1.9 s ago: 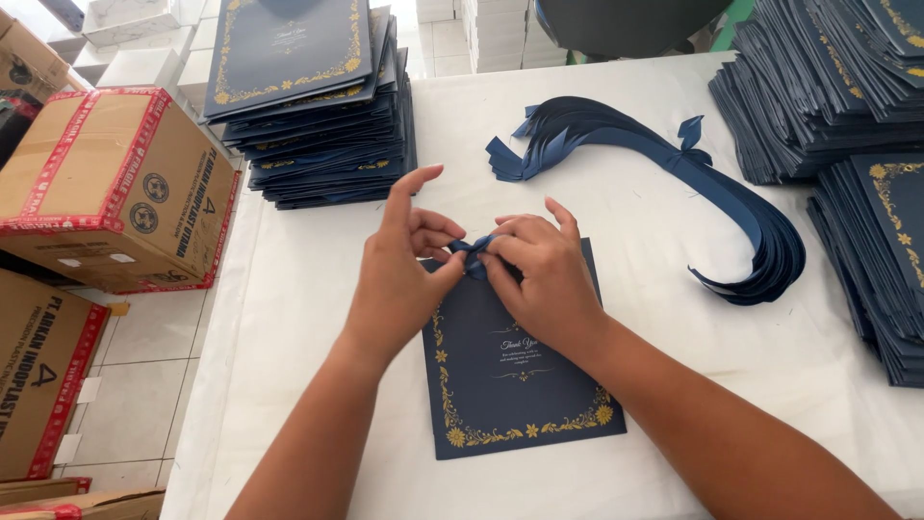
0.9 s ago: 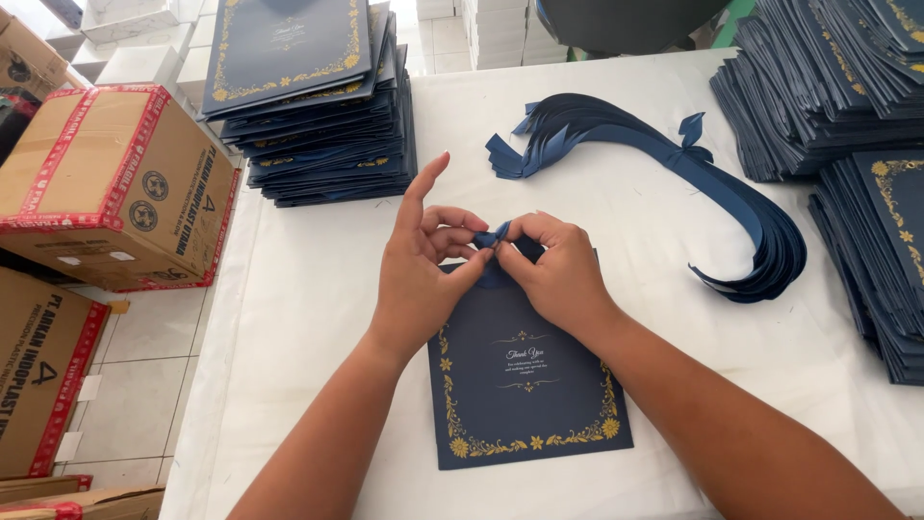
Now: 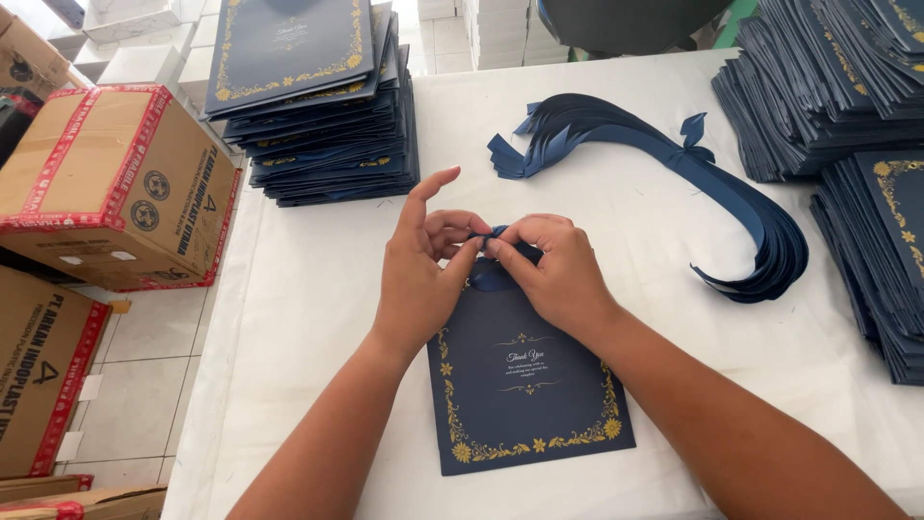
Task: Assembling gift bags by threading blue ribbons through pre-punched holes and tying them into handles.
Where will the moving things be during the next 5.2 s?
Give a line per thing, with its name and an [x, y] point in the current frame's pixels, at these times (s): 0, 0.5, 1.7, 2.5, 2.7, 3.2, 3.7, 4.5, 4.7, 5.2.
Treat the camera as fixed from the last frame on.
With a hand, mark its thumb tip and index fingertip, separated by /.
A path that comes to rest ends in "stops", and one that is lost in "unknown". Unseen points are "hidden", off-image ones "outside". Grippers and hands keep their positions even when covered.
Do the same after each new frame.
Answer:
blue satin ribbon handle: [489, 248] [495, 258] [493, 257] [490, 249] [492, 244] [486, 281] [489, 264] stops
left hand: [479, 245]/[450, 168] [488, 247]/[452, 177] [488, 244]/[488, 243] [473, 233]/[478, 229] [468, 231]/[478, 202] [491, 246]/[493, 239] [492, 238]/[493, 236] [477, 239]/[487, 230] [492, 256]/[494, 230] [480, 240]/[486, 239]
right hand: [490, 241]/[491, 255] [495, 240]/[493, 234] [502, 247]/[511, 244] [499, 238]/[495, 244] [501, 234]/[495, 243] [491, 247]/[491, 247] [497, 247]/[497, 246] [498, 253]/[498, 242] [497, 253]/[499, 242] [497, 250]/[497, 249]

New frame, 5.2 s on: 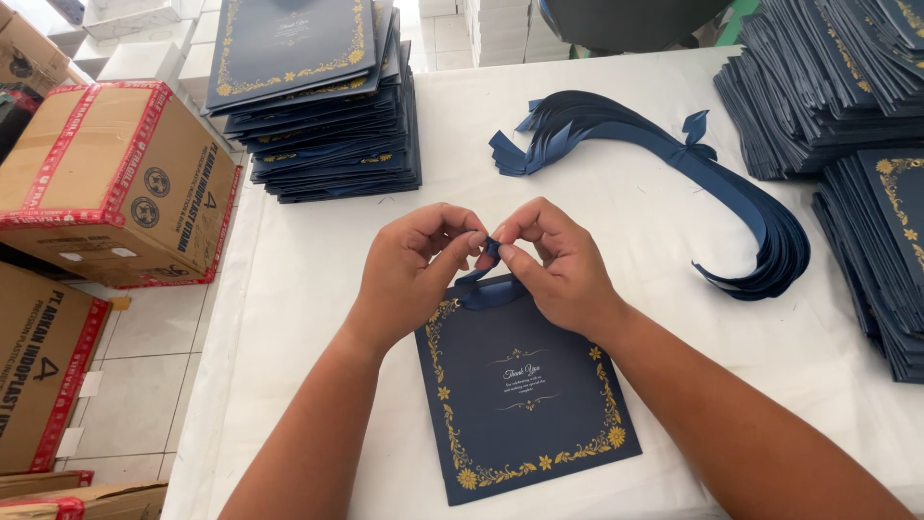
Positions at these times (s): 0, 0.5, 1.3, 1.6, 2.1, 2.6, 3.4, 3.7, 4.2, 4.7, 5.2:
blue satin ribbon handle: [489, 260] [488, 256] [484, 261] [481, 256] [488, 254] [488, 255] [496, 248] [503, 246] [502, 262] [495, 251] [492, 254]
left hand: [481, 236]/[487, 235] [478, 245]/[486, 219] [478, 244]/[480, 241] [472, 245]/[470, 243] [470, 224]/[478, 214] [488, 233]/[493, 243] [491, 242]/[497, 233] [497, 244]/[505, 245] [501, 250]/[508, 251] [485, 237]/[499, 250] [482, 235]/[491, 247]
right hand: [497, 246]/[498, 246] [497, 250]/[498, 248] [494, 258]/[492, 256] [493, 257]/[494, 255] [492, 257]/[496, 257] [492, 256]/[494, 257] [498, 229]/[515, 215] [490, 261]/[493, 230] [500, 251]/[508, 243] [502, 248]/[503, 235] [513, 227]/[507, 233]

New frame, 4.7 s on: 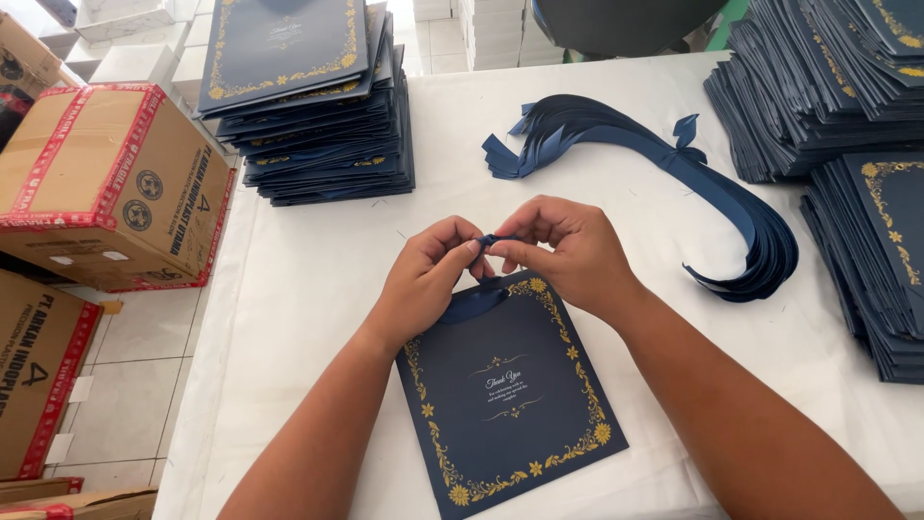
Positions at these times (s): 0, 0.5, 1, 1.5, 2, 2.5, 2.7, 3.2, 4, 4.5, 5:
navy gift bag with gold floral border: [505, 384] [505, 384] [503, 383] [504, 384] [505, 384] [506, 385] [506, 384] [521, 384] [596, 488] [616, 494] [597, 508]
blue satin ribbon handle: [488, 254] [485, 257] [482, 256] [501, 257] [495, 254] [498, 255] [500, 254] [519, 235] [544, 382] outside [576, 502]
left hand: [478, 240]/[492, 253] [475, 238]/[484, 250] [473, 235]/[484, 249] [493, 249]/[497, 264] [490, 248]/[491, 262] [491, 250]/[490, 265] [492, 250]/[492, 264] [457, 314]/[442, 294] outside outside outside
right hand: [495, 251]/[495, 238] [506, 230]/[500, 236] [508, 224]/[505, 234] [497, 260]/[498, 245] [506, 250]/[511, 245] [514, 255]/[516, 250] [522, 251]/[522, 248] [554, 197]/[549, 184] [600, 469]/[566, 382] outside outside

